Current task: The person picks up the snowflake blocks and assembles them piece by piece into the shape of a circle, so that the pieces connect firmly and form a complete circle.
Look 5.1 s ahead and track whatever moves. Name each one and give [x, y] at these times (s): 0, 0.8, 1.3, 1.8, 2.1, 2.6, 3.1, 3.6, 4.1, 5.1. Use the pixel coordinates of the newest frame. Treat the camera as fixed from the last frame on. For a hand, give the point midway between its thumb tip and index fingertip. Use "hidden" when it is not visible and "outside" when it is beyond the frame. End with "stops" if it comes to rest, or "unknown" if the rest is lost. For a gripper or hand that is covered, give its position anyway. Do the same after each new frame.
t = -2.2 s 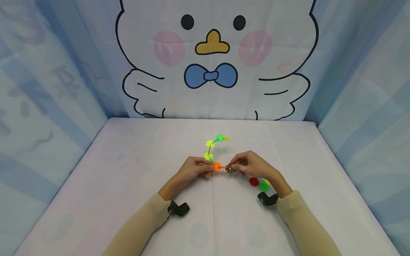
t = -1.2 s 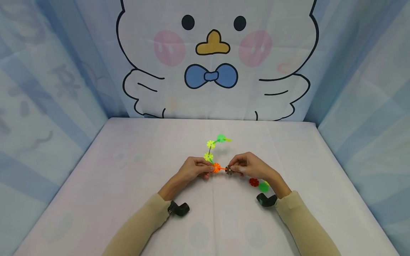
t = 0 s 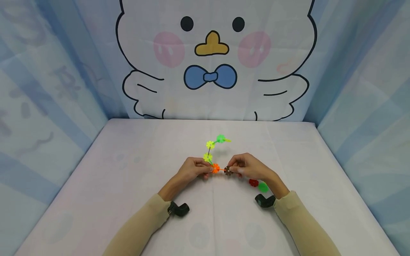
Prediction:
multicolored snowflake block chain: [208, 158] [210, 150] [211, 146] stops
brown snowflake block: [228, 171] [225, 167] [219, 168] stops
pink snowflake block: hidden hidden hidden hidden hidden [254, 172] [255, 172] [255, 171] [255, 172] [230, 169]
right hand: [230, 169] [229, 167] [223, 169] [227, 168] [236, 167] [252, 171] [255, 173] [255, 172] [254, 171] [234, 171]

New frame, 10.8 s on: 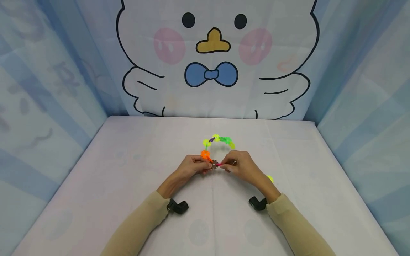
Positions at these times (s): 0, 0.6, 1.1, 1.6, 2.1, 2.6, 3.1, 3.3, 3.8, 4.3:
red snowflake block: [253, 182] [253, 182] [253, 182] [253, 179] [253, 180] [251, 178] [240, 169] [234, 168] [229, 165] [228, 165]
right hand: [222, 167] [236, 169] [252, 177] [254, 181] [254, 181] [252, 178] [243, 169] [237, 167] [232, 164] [230, 165]

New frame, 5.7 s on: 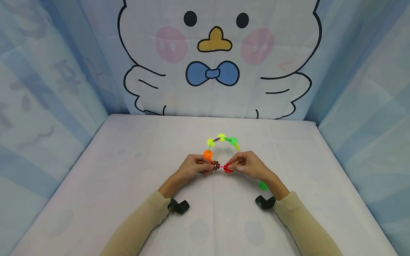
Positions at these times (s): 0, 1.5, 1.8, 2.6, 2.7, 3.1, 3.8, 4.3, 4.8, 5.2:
multicolored snowflake block chain: [211, 142] [223, 136] stops
brown snowflake block: [216, 165] [211, 155] stops
pink snowflake block: [222, 167] [214, 161] stops
red snowflake block: [228, 168] [219, 167] stops
yellow snowflake block: [268, 181] [268, 181] [268, 181] [268, 181] [268, 181] [268, 179] [269, 178] [268, 179] [260, 174] [244, 169]
right hand: [230, 167] [222, 166] [222, 167] [259, 171] [264, 174] [268, 180] [269, 179] [270, 179] [261, 174] [246, 170]

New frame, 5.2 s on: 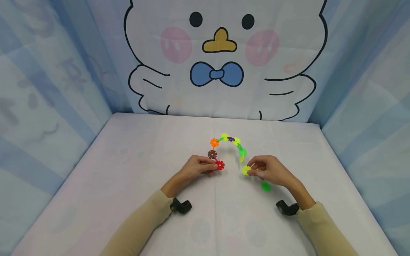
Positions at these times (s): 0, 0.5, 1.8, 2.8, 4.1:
yellow snowflake block: [247, 170] [232, 167] [227, 165] stops
right hand: [249, 171] [235, 169] [230, 169] [228, 167] [234, 168]

